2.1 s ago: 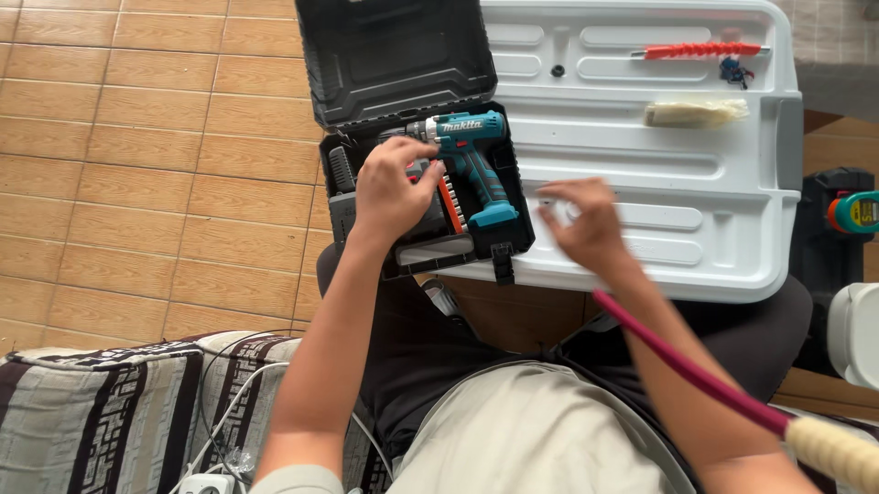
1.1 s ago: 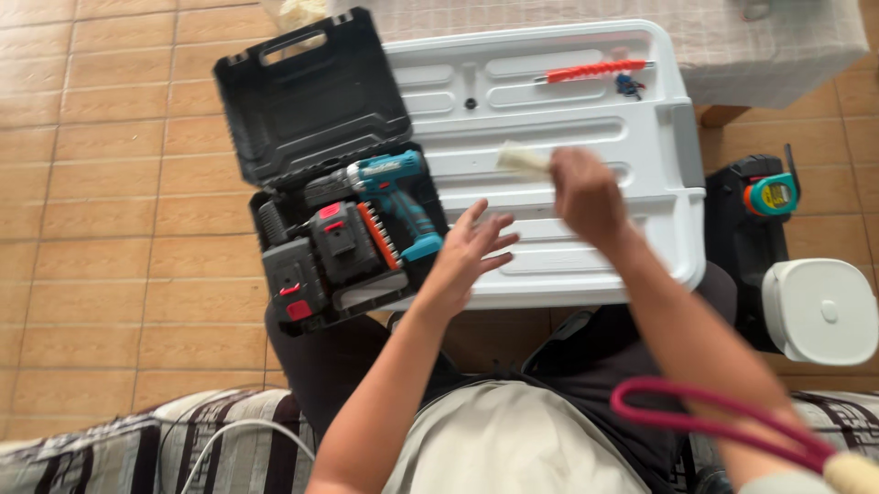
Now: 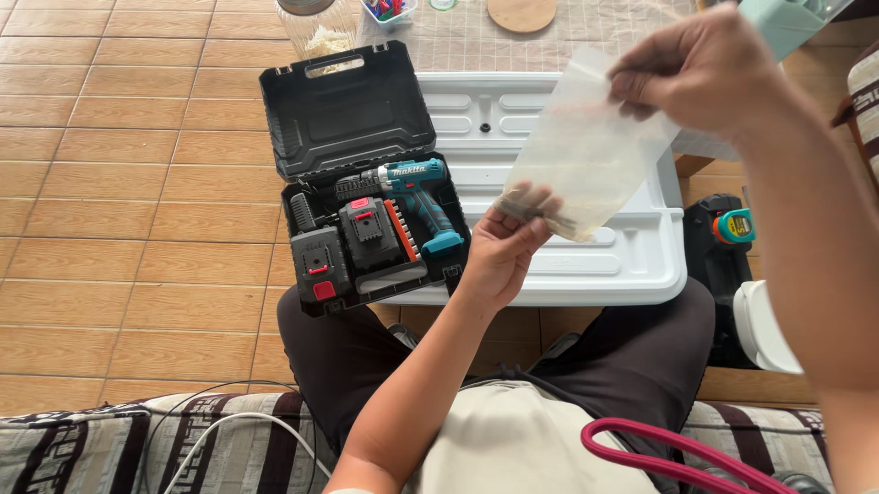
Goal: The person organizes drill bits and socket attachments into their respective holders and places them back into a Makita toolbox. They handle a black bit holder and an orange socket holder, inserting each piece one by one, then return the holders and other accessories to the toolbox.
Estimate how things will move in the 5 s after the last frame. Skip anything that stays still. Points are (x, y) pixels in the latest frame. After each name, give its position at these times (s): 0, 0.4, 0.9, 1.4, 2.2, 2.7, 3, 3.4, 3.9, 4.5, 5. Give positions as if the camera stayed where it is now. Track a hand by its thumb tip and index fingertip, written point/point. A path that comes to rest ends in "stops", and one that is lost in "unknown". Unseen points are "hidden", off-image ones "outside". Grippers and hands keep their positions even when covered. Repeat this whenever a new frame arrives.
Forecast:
clear plastic bag of drill bits: (588, 148) (538, 146) (538, 169) (542, 184) (562, 220) (549, 234) (542, 238) (524, 254) (421, 197) (406, 205) (418, 206)
left hand: (537, 227)/(530, 189) (530, 227)/(509, 194) (491, 211)/(515, 219) (526, 243)/(521, 227) (522, 239)/(525, 228) (525, 255)/(524, 235) (514, 257)/(519, 241) (493, 250)/(500, 237) (404, 188)/(414, 168) (396, 187)/(406, 177) (412, 195)/(418, 169)
right hand: (616, 87)/(612, 78) (657, 107)/(646, 79) (571, 224)/(564, 217) (567, 237)/(581, 213) (577, 255)/(569, 234) (565, 247)/(559, 242) (564, 246)/(557, 241) (551, 259)/(541, 245) (443, 238)/(443, 222) (413, 239)/(417, 230) (548, 170)/(550, 157)

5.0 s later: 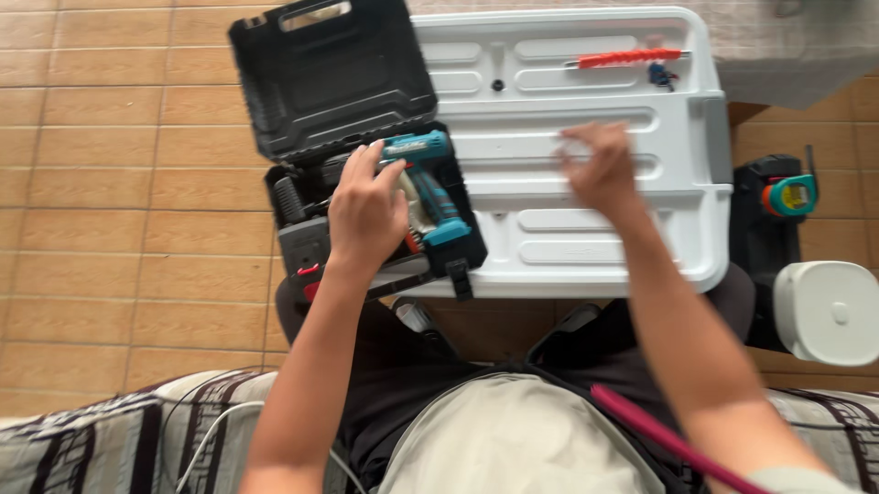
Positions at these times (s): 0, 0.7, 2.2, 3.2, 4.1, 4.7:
orange flexible drill extension shaft: (628, 58) (607, 59) (568, 294) (573, 261) (576, 265) (528, 275)
left hand: (398, 194)/(403, 165) (459, 228)/(454, 203) (479, 267)/(511, 234) (523, 206)/(547, 202) (604, 267)/(609, 259) (494, 277)/(480, 252)
right hand: (555, 154)/(557, 139) (616, 64)/(622, 70) (618, 286)/(611, 274) (561, 285)/(572, 252) (624, 226)/(611, 222) (570, 292)/(563, 276)

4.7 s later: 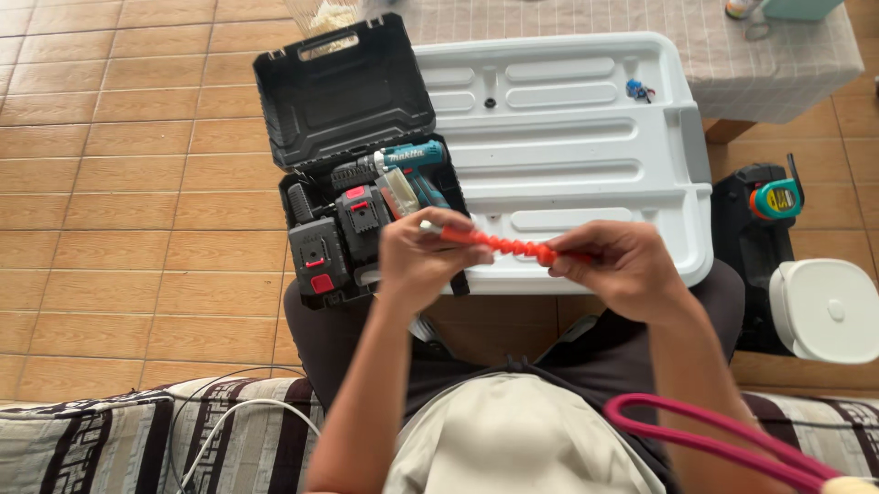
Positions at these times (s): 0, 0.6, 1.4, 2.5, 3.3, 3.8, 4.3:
orange flexible drill extension shaft: (516, 247) (513, 290) (413, 192) (379, 173) (385, 173) (385, 173) hidden
black plastic drill case: (360, 156) (360, 156) (360, 156) (360, 156) (382, 155) (365, 165) (387, 194)
left hand: (485, 249)/(472, 225) (503, 304)/(495, 295) (367, 198)/(382, 182) (341, 172)/(343, 171) (284, 82)/(297, 105) (180, 141)/(251, 130) (304, 234)/(302, 225)
right hand: (557, 263)/(549, 248) (528, 297)/(521, 284) (468, 194)/(450, 186) (420, 180)/(412, 171) (417, 38)/(415, 61) (505, 38)/(467, 67) (474, 204)/(476, 185)

